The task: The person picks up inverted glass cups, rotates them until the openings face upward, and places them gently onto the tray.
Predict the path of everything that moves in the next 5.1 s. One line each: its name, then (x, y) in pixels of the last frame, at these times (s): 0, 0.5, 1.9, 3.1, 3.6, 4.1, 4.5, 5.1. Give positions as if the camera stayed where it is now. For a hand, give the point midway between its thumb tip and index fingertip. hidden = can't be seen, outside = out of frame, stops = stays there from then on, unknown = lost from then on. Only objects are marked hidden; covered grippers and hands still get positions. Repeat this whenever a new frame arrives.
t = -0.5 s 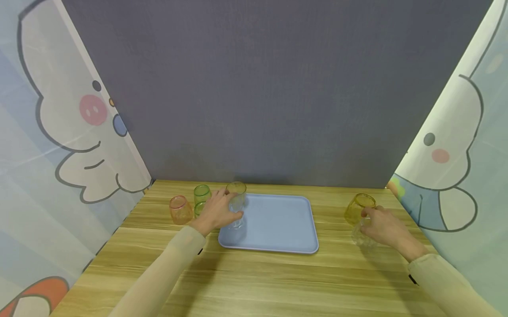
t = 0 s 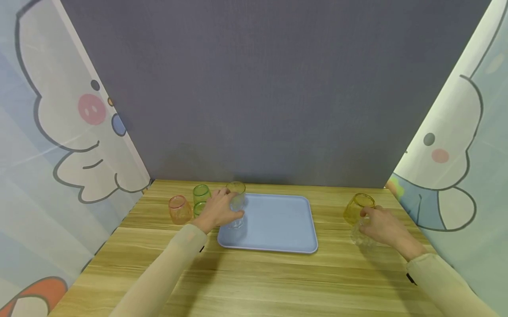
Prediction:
clear glass cup: (363, 232) (363, 232) (358, 231) (342, 223) (335, 219) (328, 217) (322, 217) (314, 215)
right hand: (367, 225) (366, 225) (364, 227) (346, 220) (339, 217) (335, 215) (333, 213) (328, 211)

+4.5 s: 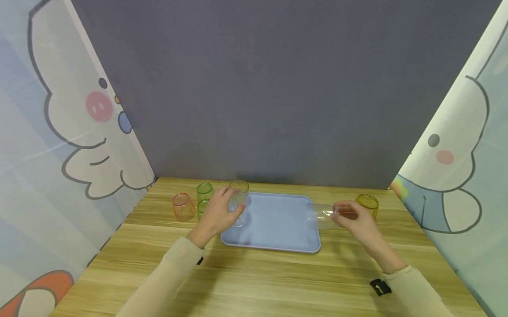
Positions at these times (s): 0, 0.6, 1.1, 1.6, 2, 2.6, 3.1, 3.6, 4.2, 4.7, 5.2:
clear glass cup: (325, 217) (317, 214) (309, 213) (306, 213) (302, 212) (295, 209) (290, 209) (287, 209) (283, 210) (279, 211) (275, 213)
left hand: (242, 200) (244, 199) (246, 199) (246, 200) (248, 200) (251, 201) (255, 203) (258, 203) (260, 204) (261, 207) (263, 208)
right hand: (336, 213) (331, 211) (325, 211) (320, 213) (316, 213) (308, 210) (304, 210) (301, 208) (297, 209) (292, 211) (287, 213)

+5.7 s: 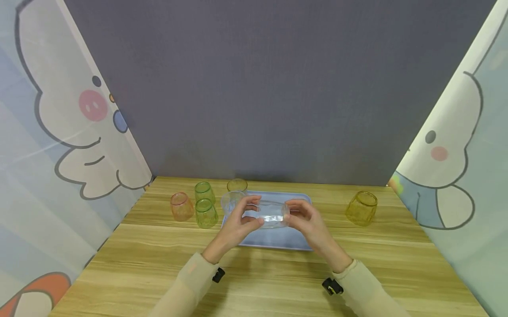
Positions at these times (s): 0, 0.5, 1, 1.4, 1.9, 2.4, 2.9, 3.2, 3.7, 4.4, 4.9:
clear glass cup: (272, 214) (273, 213) (275, 206) (273, 203) (270, 199) (267, 193) (266, 190) (266, 191) (265, 189) (261, 189) (259, 189)
left hand: (262, 211) (262, 209) (266, 204) (267, 200) (266, 198) (263, 192) stops
right hand: (285, 214) (286, 212) (291, 207) (301, 205) (311, 204) (322, 202) (332, 199) (338, 197) (344, 194) (356, 192) (360, 194)

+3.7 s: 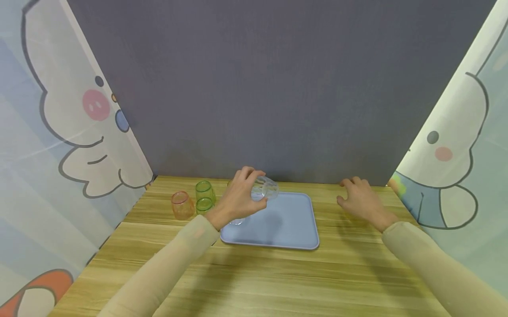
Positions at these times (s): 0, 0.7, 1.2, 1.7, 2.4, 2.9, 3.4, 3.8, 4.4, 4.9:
right hand: (343, 194) (354, 192) (359, 194) (361, 196) stops

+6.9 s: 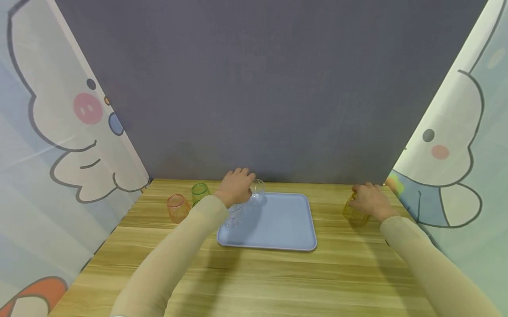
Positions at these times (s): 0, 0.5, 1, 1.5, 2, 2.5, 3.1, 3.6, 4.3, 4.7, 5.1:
yellow glass cup: (357, 209) (357, 208) (349, 204) (339, 202) (332, 202) (324, 202) (315, 202) (307, 202) (297, 203) (289, 205) (285, 206)
left hand: (250, 186) (248, 187) (248, 188) (251, 189) (254, 188) (258, 191) (262, 190) (265, 193) (270, 199) stops
right hand: (356, 198) (357, 199) (355, 194) (346, 192) (341, 195) (336, 196) (329, 197) (324, 199) (314, 200) (306, 202) (301, 203)

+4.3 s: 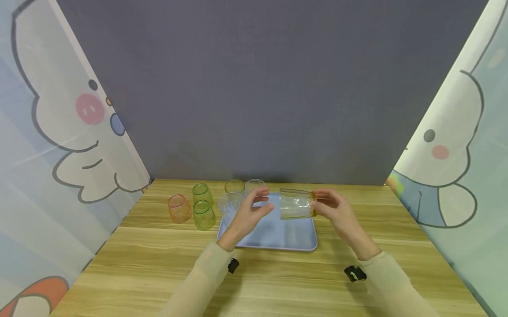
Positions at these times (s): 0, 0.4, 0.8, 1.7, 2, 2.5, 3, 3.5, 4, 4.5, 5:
yellow glass cup: (298, 203) (290, 205) (286, 206) (280, 207) (279, 204) (273, 198) (265, 193) (262, 193) (259, 195) (257, 199) (256, 204)
left hand: (271, 199) (272, 198) (273, 200) (268, 201) (267, 199) (264, 192) (260, 191) (261, 193) (262, 196) (264, 201) (266, 207)
right hand: (314, 201) (306, 202) (302, 203) (297, 203) (296, 203) (296, 210) (296, 218) (294, 230) (293, 240) (295, 247) (297, 253)

